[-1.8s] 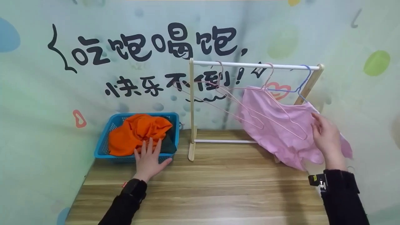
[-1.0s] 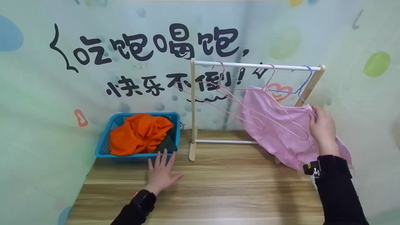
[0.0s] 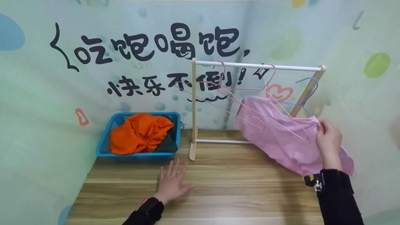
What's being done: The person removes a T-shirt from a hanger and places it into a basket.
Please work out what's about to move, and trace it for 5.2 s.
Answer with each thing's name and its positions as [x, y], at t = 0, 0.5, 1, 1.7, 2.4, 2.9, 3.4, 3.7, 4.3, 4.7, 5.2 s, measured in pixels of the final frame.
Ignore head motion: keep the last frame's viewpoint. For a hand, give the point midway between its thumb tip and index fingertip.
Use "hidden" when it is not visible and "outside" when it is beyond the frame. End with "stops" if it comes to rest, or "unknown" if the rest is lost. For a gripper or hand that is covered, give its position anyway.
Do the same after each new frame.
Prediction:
pink T-shirt: [291, 139] [278, 155] [264, 159] [250, 158] [235, 168] [231, 165] [230, 162] [228, 164] [228, 171] stops
blue wire hanger: [302, 108] [282, 129] [257, 147] [236, 157] [214, 159] [206, 153] [200, 147] [200, 148] [207, 157] [209, 157] [214, 155]
right hand: [318, 118] [297, 141] [275, 151] [249, 154] [232, 156] [252, 147] [258, 144] [252, 144] [234, 152] [238, 156] [248, 155]

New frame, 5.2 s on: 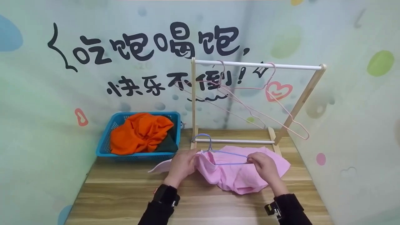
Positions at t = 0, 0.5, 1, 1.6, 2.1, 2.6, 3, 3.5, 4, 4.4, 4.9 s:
pink T-shirt: [230, 171] [227, 169] [226, 170] [227, 167] [227, 167] [227, 167] [227, 167] [225, 168] [225, 169] [226, 171] [222, 170]
blue wire hanger: [214, 154] [238, 145] [271, 118] [296, 98] [273, 88] [258, 90] [254, 92] stops
left hand: [198, 148] [179, 144] [175, 152] [203, 159] [212, 160] [214, 161] [214, 164] [215, 171] [213, 173] [208, 173] [200, 167]
right hand: [249, 154] [274, 151] [298, 142] [315, 129] [302, 115] [287, 113] [282, 117] [283, 131] [270, 149] [260, 158] [254, 165]

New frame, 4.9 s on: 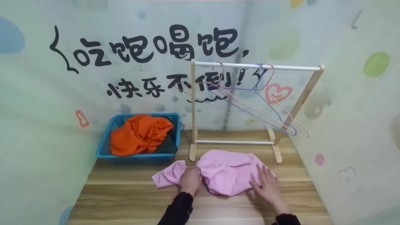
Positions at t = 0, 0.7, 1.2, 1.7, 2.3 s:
pink T-shirt: [220, 173] [199, 157] [159, 118] [145, 130] [147, 131]
left hand: [198, 170] [179, 136] [141, 106] [130, 117] [152, 138]
right hand: [253, 169] [256, 166] [263, 162] [263, 162] [255, 153]

